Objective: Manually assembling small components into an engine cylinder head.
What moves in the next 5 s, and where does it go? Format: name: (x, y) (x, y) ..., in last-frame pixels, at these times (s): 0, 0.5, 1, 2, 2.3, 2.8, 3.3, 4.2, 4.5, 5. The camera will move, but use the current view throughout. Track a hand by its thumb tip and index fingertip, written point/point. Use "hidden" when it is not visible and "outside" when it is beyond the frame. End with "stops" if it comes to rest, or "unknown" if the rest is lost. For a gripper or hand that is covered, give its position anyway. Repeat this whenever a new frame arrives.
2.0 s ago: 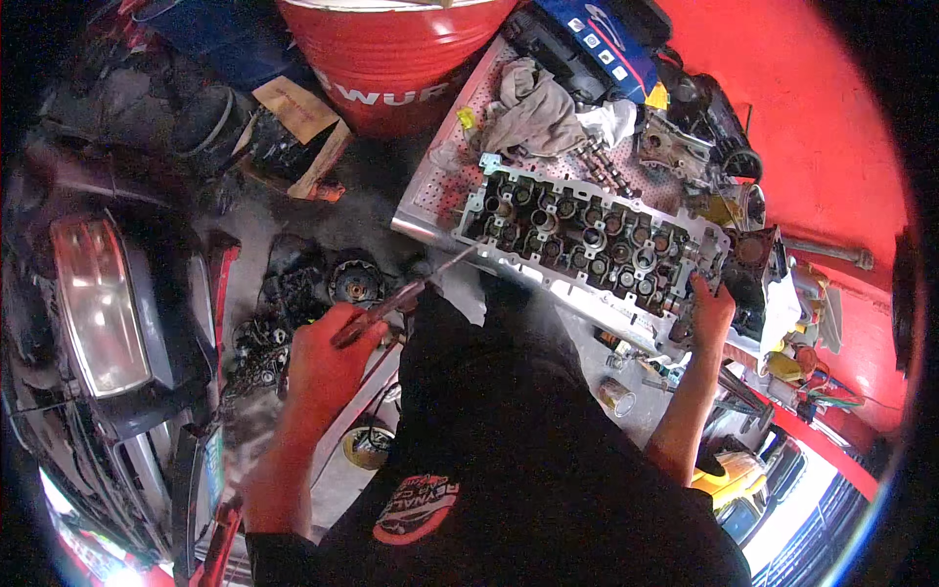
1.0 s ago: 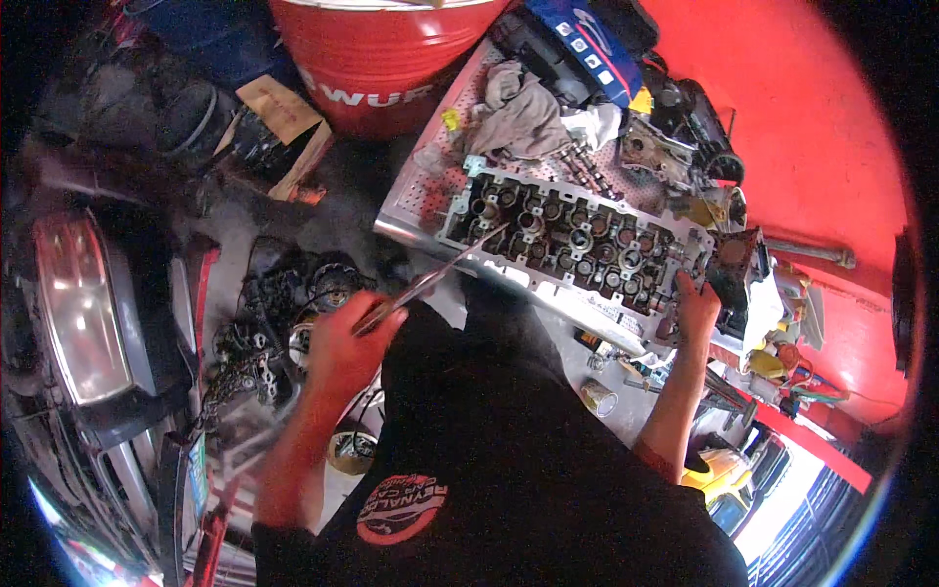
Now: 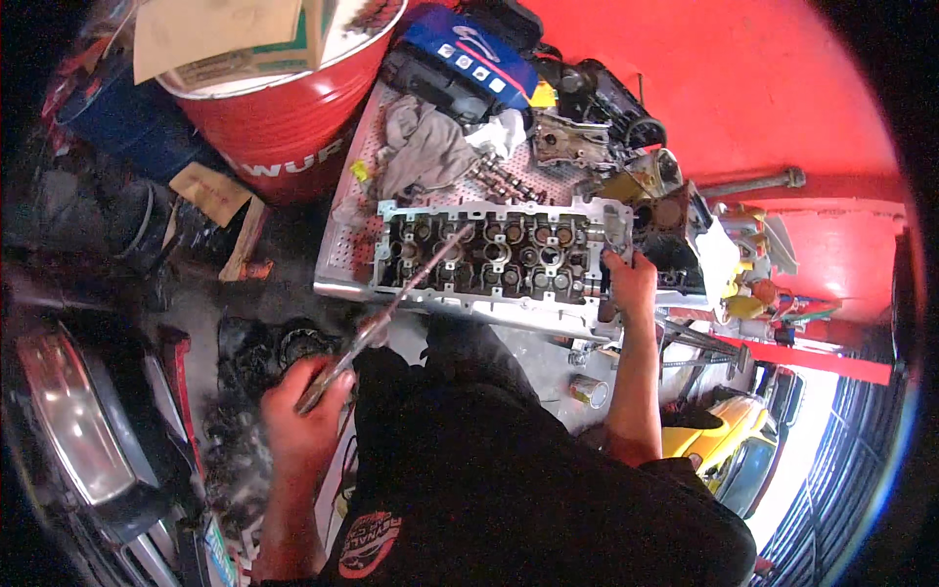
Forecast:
long-nozzle metal air blow gun: (379, 323) (506, 309) (534, 304) (577, 302) (581, 307) (583, 320) (596, 315) (622, 294) (632, 281) (644, 252)
left hand: (357, 382)/(340, 372) (482, 349)/(459, 341) (513, 343)/(499, 329) (570, 336)/(555, 326) (577, 341)/(563, 332) (580, 351)/(568, 340) (596, 348)/(586, 341) (625, 318)/(613, 313) (635, 295)/(625, 290) (647, 258)/(634, 250)
right hand: (609, 253)/(615, 256) (601, 266)/(604, 266) (592, 271)/(591, 271) (570, 276)/(571, 280) (568, 276)/(569, 277) (559, 281)/(560, 286) stops

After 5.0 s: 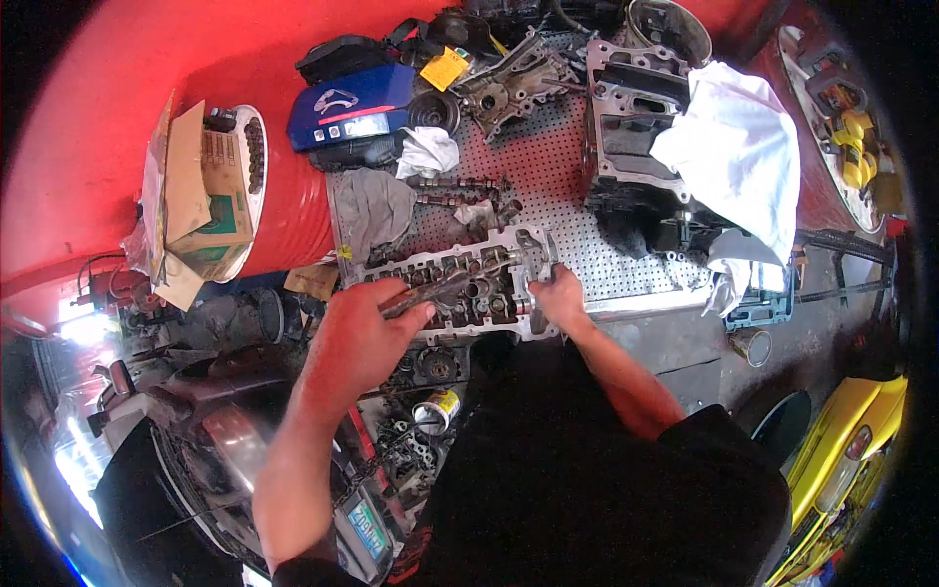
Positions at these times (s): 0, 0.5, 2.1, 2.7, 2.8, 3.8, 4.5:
long-nozzle metal air blow gun: (448, 286) (452, 334) (462, 342) (466, 310) (463, 309) (345, 395) (343, 387)
left hand: (425, 308)/(404, 306) (427, 366)/(413, 363) (439, 372)/(421, 369) (454, 331)/(426, 329) (454, 327)/(425, 325) (345, 415)/(344, 419) (350, 407)/(348, 410)
right hand: (531, 284)/(546, 281) (533, 283)/(549, 278) (539, 283)/(553, 276) (545, 283)/(559, 277) (546, 283)/(559, 276) (573, 257)/(577, 259) (610, 279)/(640, 274)

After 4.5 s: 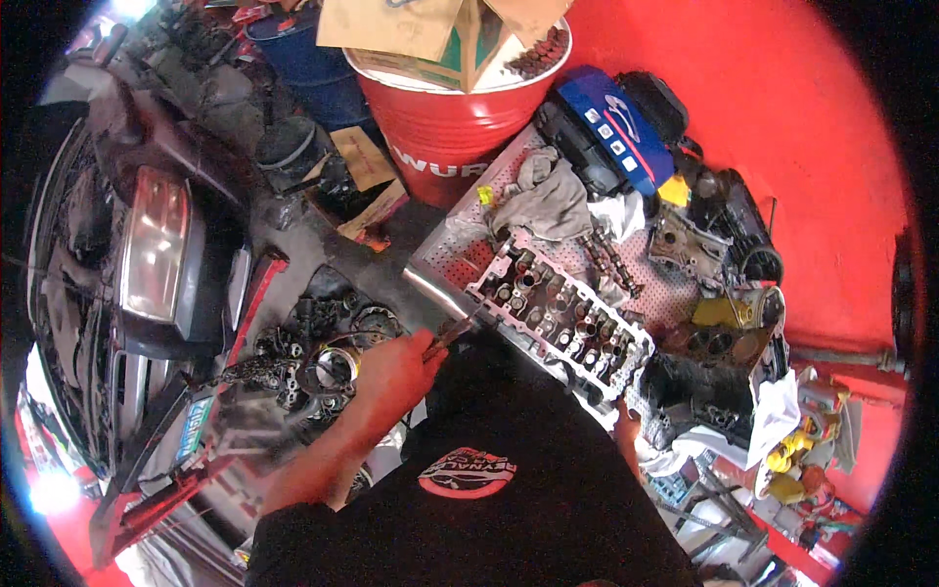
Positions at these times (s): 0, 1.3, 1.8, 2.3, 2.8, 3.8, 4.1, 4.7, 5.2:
long-nozzle metal air blow gun: (456, 327) (510, 303) (463, 285) (499, 208) (508, 215) (521, 210) stops
small white rag: (618, 216) (618, 216) (618, 216) (618, 216) (618, 216) (618, 216) (631, 221) (681, 411) (509, 302)
left hand: (446, 354)/(428, 350) (526, 331)/(504, 323) (477, 319)/(464, 320) (482, 202)/(475, 191) (499, 201)/(500, 193) (615, 243)/(608, 210) (619, 236)/(616, 200) (667, 417)/(695, 383) (504, 310)/(502, 290)
right hand: (620, 402)/(631, 412) (580, 456)/(582, 454) (622, 439)/(618, 440) (621, 457)/(616, 456) (591, 498)/(585, 499) (584, 484)/(580, 485) (579, 507)/(576, 508) (689, 392)/(679, 378) (601, 433)/(580, 421)

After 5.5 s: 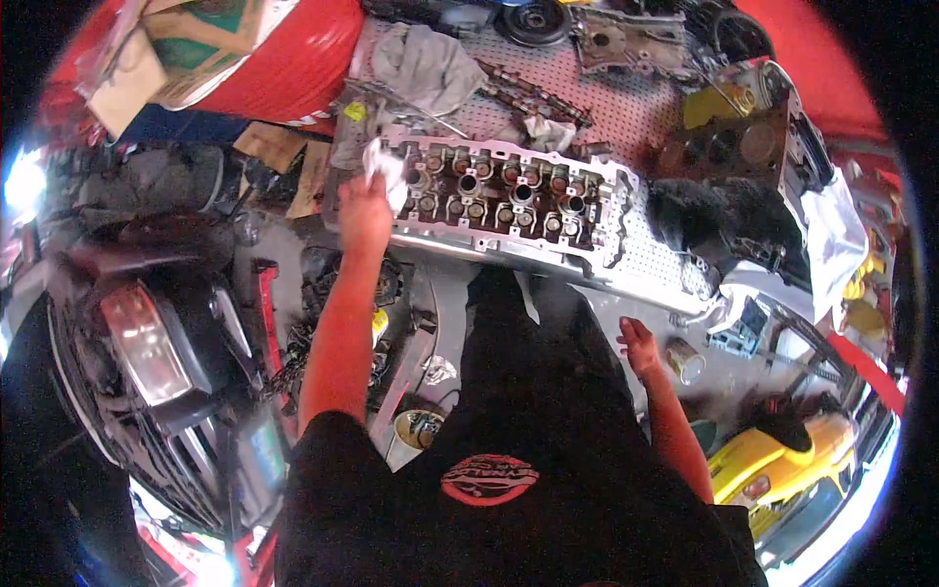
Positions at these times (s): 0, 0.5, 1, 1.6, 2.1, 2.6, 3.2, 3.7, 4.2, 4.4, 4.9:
aluminium engine cylinder head: (503, 195) (503, 195) (503, 195) (503, 195) (503, 195) (503, 195) (503, 195) (503, 195) (497, 203) (496, 202) (506, 226)
small white rag: (386, 170) (392, 207) (582, 228) (634, 250) (504, 146) (409, 150) (405, 150) (446, 45) stops
left hand: (379, 198)/(379, 182) (416, 227)/(406, 212) (613, 267)/(605, 254) (622, 267)/(636, 251) (471, 148)/(483, 143) (384, 156)/(392, 142) (397, 149)/(401, 133) (377, 129)/(341, 124) (398, 183)/(376, 180) (392, 189)/(377, 183) (390, 210)/(376, 207)
right hand: (620, 327)/(618, 323) (638, 371)/(633, 376) (686, 346)/(681, 345) (671, 321)/(663, 321) (653, 352)/(648, 352) (643, 372)/(639, 371) (648, 303)/(642, 305) (634, 236)/(624, 246) (624, 214)/(614, 225) (623, 211)/(612, 223) (621, 229)/(618, 235)

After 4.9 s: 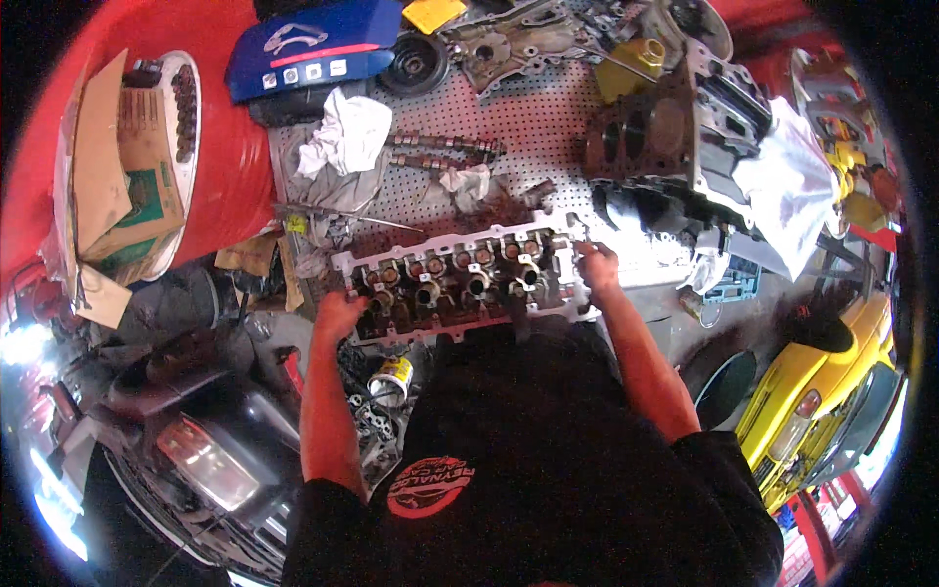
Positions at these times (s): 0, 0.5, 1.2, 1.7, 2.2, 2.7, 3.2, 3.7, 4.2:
aluminium engine cylinder head: (467, 279) (498, 286) (486, 269) (478, 266) stops
left hand: (363, 299)/(352, 297) (401, 298)/(385, 298) (391, 278)/(375, 276) (371, 280)/(344, 266) (433, 374)/(445, 370) (335, 250)/(323, 250) (335, 234)/(326, 235) (355, 277)/(348, 267) (355, 367)/(348, 358)
right hand: (578, 240)/(577, 245) (616, 257)/(619, 265) (599, 250)/(606, 254) (597, 238)/(597, 243) (615, 356)/(619, 344) (572, 391)/(573, 382) (545, 409)/(545, 398) (551, 361)/(559, 353) (445, 184)/(444, 176)

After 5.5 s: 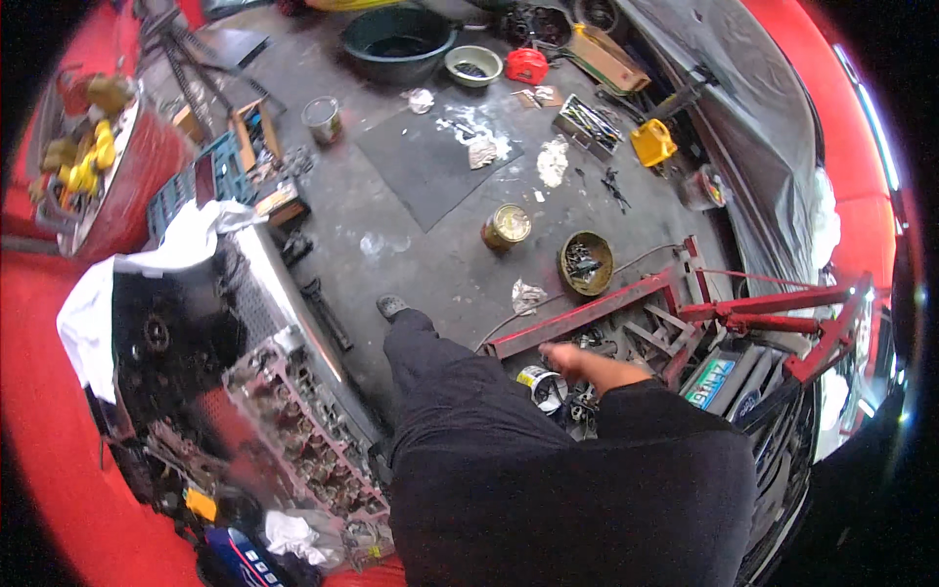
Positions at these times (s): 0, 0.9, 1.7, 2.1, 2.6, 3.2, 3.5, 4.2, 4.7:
dark grey sandpaper sheet: hidden hidden hidden hidden hidden (590, 289) (613, 206) (545, 78) (451, 93)
left hand: (354, 531)/(351, 530) (339, 331)/(338, 333) (385, 168)/(376, 172) (515, 80)/(507, 84) (493, 142)/(486, 131) (522, 169)/(520, 153) (530, 170)/(515, 157) (550, 63)/(548, 65) (459, 88)/(456, 89)
right hand: (527, 345)/(536, 359) (484, 179)/(483, 190) (562, 229)/(561, 236) (576, 198)/(575, 205) (578, 260)/(578, 268) (589, 298)/(591, 299) (618, 210)/(619, 206) (574, 65)/(573, 52) (464, 67)/(459, 76)

